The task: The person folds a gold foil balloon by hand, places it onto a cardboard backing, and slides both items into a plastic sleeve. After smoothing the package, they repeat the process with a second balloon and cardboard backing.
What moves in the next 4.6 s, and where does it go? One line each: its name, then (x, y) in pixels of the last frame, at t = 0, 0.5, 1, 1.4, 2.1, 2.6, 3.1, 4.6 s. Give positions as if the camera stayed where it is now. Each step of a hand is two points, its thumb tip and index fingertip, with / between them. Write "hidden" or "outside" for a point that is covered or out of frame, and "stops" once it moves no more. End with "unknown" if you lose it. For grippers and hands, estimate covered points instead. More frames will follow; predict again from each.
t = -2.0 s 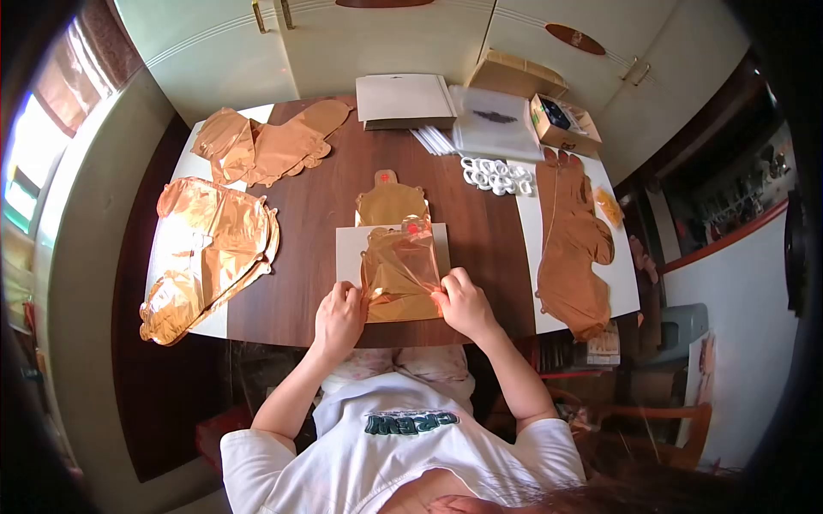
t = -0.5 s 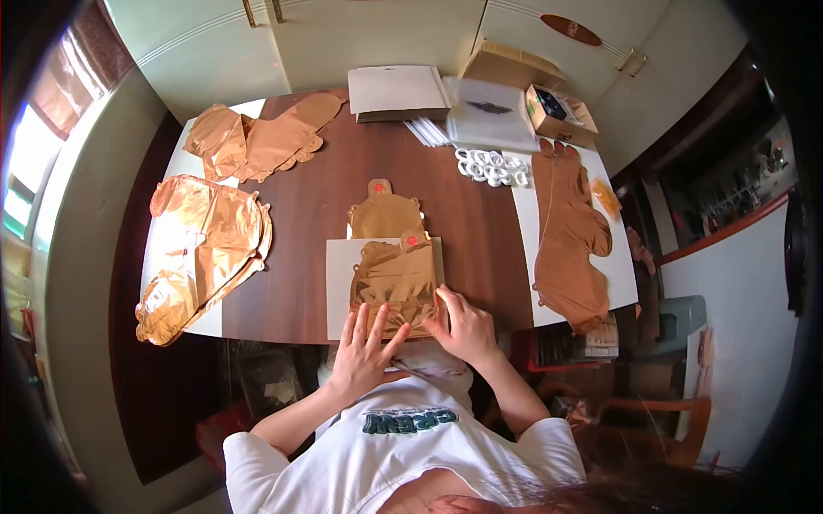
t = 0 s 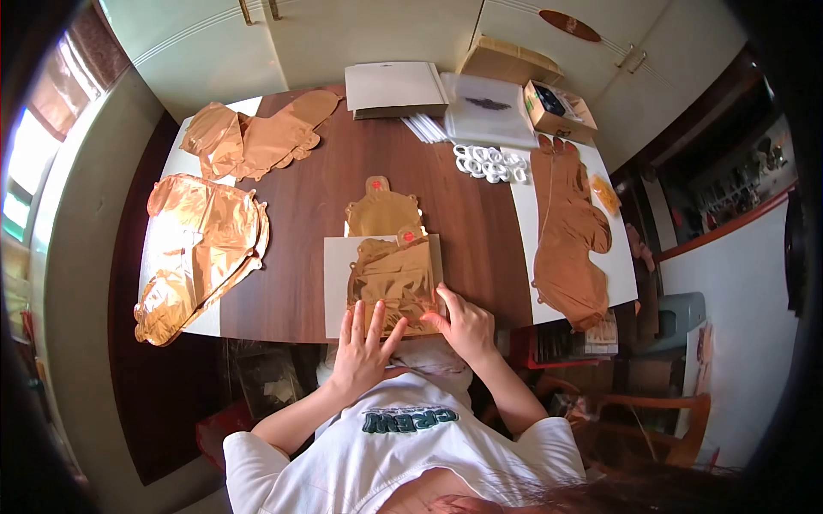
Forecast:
right hand: (424, 318)/(442, 288) (425, 308)/(442, 288) (417, 272)/(433, 237) (416, 255)/(415, 242) (413, 299)/(419, 253) (420, 313)/(430, 259) (415, 269)/(427, 235) (374, 246)/(371, 210)

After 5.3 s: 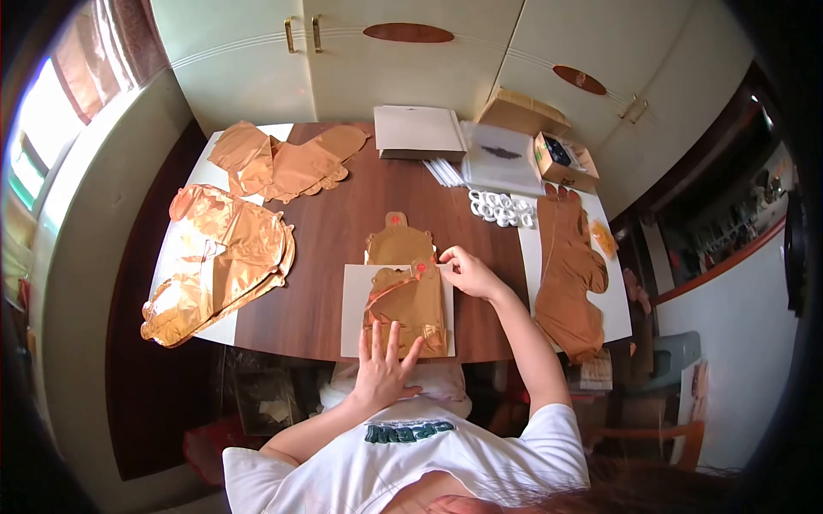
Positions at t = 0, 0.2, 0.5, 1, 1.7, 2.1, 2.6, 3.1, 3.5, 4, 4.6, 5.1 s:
gold foil balloon: (404, 293) (403, 292) (401, 288) (397, 296) (400, 268) (400, 268) (400, 264) stops
gray cardboard backing sheet: (355, 308) (362, 287) (458, 207) (466, 245) (410, 349) (402, 352) (401, 350) (401, 334) (401, 328) hidden hidden hidden
left hand: (418, 392)/(421, 339) (417, 392)/(421, 340) (417, 392)/(421, 339) (422, 389)/(414, 335) (371, 379)/(363, 348) (425, 376)/(423, 339) (426, 377)/(424, 337) (428, 361)/(423, 319) (427, 355)/(423, 314) unknown
right hand: (440, 272)/(442, 262) (449, 257)/(445, 250) (521, 210)/(523, 199) (538, 246)/(537, 235) (466, 321)/(460, 313) (448, 311)/(445, 296) (425, 283)/(427, 251) (425, 279)/(425, 252) (426, 279)/(425, 254) (421, 252)/(430, 226) (420, 275)/(427, 242) (424, 285)/(433, 268)

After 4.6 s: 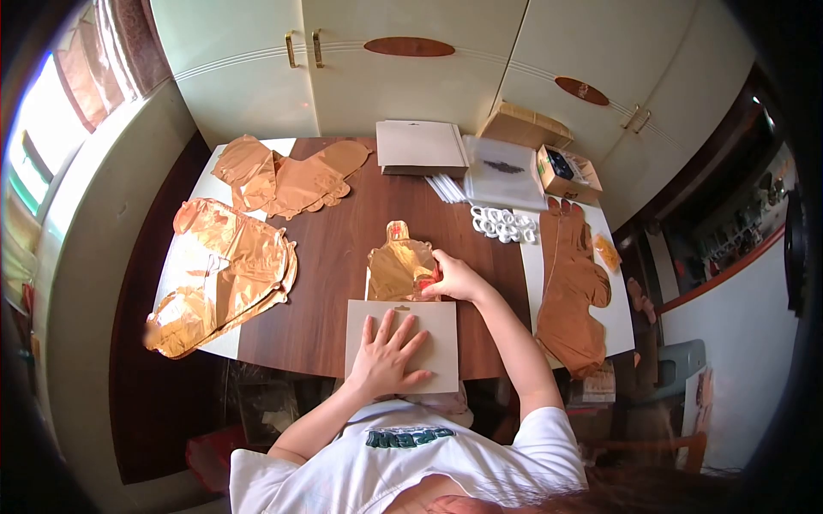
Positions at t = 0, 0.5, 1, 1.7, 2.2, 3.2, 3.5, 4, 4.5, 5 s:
gold foil balloon: (401, 270) (402, 276) (397, 288) (402, 278) (401, 277) (401, 287) (400, 275) (399, 280) (395, 331) (396, 326)
gray cardboard backing sheet: hidden hidden (405, 352) (406, 350) (406, 349) (405, 347) (405, 347) (406, 349) (425, 364) (427, 359)
right hand: (422, 293)/(429, 259) (426, 303)/(435, 285) (422, 301)/(425, 292) (425, 303)/(429, 292) (425, 300)/(426, 288) (428, 304)/(434, 289) (424, 295)/(431, 283) (422, 301)/(424, 292) (421, 324)/(414, 317) (422, 324)/(415, 320)

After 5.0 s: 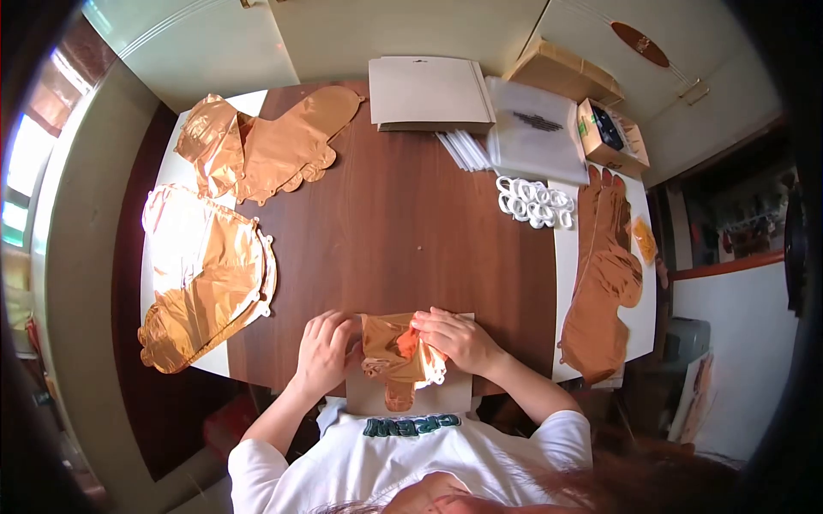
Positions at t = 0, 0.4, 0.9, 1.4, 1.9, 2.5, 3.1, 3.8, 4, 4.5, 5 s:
gold foil balloon: (399, 350) (405, 351) (404, 351) (404, 352) (405, 351) (403, 348) (415, 344) (406, 343) (401, 346) (404, 349) (409, 357)
gray cardboard backing sheet: (431, 392) (431, 392) (431, 392) (431, 392) (431, 392) (431, 392) (437, 391) (434, 390) (430, 394) (431, 418) (375, 433)
left hand: (355, 343)/(355, 325) (371, 346)/(389, 324) (369, 350)/(387, 326) (366, 358)/(381, 328) unknown
right hand: (430, 343)/(423, 335) (433, 343)/(423, 334) (438, 342)/(427, 331) (440, 342)/(428, 333) (440, 344)/(429, 333) (440, 357)/(427, 336) (432, 351)/(426, 319) (420, 345)/(431, 315) (421, 348)/(435, 315) (420, 355)/(437, 314) (416, 369)/(427, 335)

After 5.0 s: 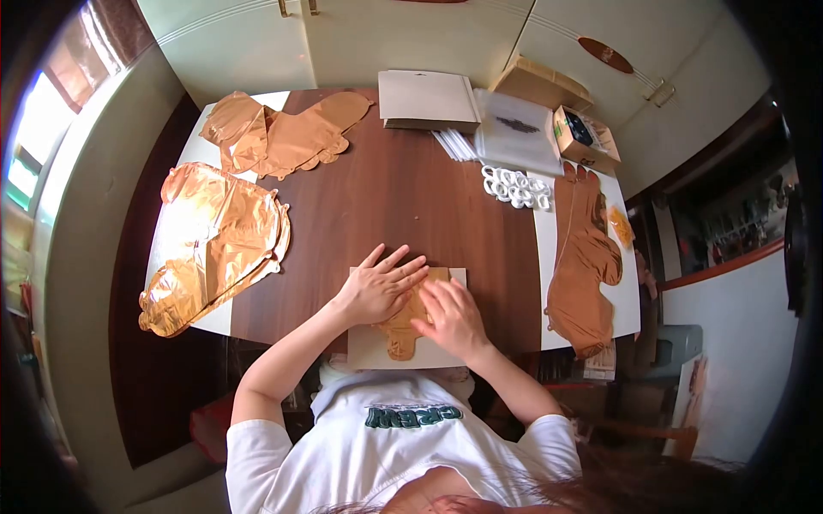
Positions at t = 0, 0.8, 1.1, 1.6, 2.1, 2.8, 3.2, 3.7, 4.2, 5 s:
gold foil balloon: (406, 312) (406, 304) (404, 304) (405, 304) (409, 301) (411, 298) (411, 298) (410, 299) (406, 297) (417, 295)
gray cardboard backing sheet: (377, 347) (398, 359) stops
left hand: (407, 294)/(424, 266) (407, 284)/(422, 265) (408, 285)/(422, 265) (408, 286)/(422, 265) (407, 286)/(422, 265) (412, 302)/(430, 270) (411, 320)/(425, 267) (413, 319)/(417, 258) (395, 312)/(380, 260) (424, 311)/(404, 263)
right hand: (413, 324)/(423, 289) (415, 310)/(417, 309) (415, 314)/(417, 313) (412, 324)/(411, 314) (411, 337)/(411, 325) (409, 364)/(414, 325) (407, 366)/(413, 325) (413, 304)/(425, 264) (414, 318)/(435, 259) (418, 318)/(434, 261)

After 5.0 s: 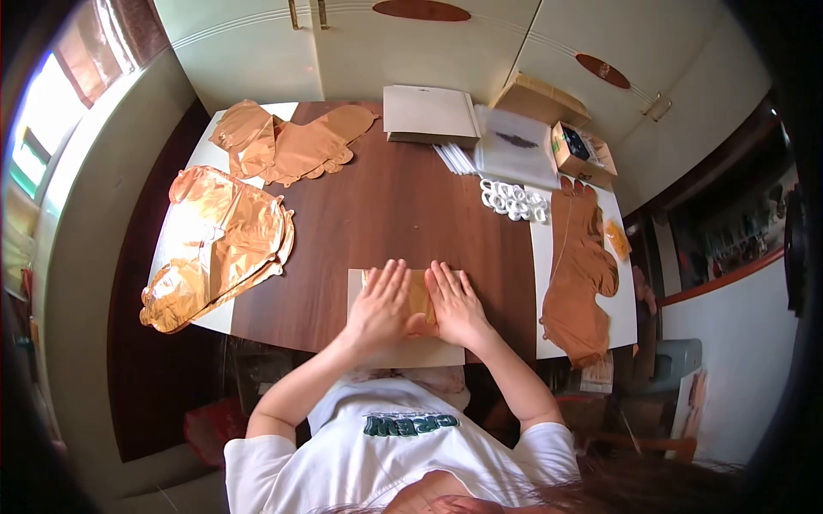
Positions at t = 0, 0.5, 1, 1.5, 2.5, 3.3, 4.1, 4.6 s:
gold foil balloon: (414, 301) (418, 303) (409, 301) (415, 308) (418, 315) (417, 316) (412, 318) (402, 312)
gray cardboard backing sheet: (406, 352) (406, 352) (406, 352) (406, 352) (503, 348) (491, 264) stops
left hand: (420, 316)/(402, 269) (438, 326)/(414, 279) (425, 318)/(380, 273) (413, 311)/(420, 275) (419, 320)/(426, 284) (414, 315)/(427, 283) (416, 317)/(424, 283) (395, 313)/(376, 272)
right hand: (415, 324)/(432, 269) (422, 324)/(434, 276) (412, 333)/(439, 274) (411, 336)/(440, 274) (537, 366)/(527, 356) (439, 347)/(439, 342) (421, 307)/(425, 273) (422, 306)/(427, 273)

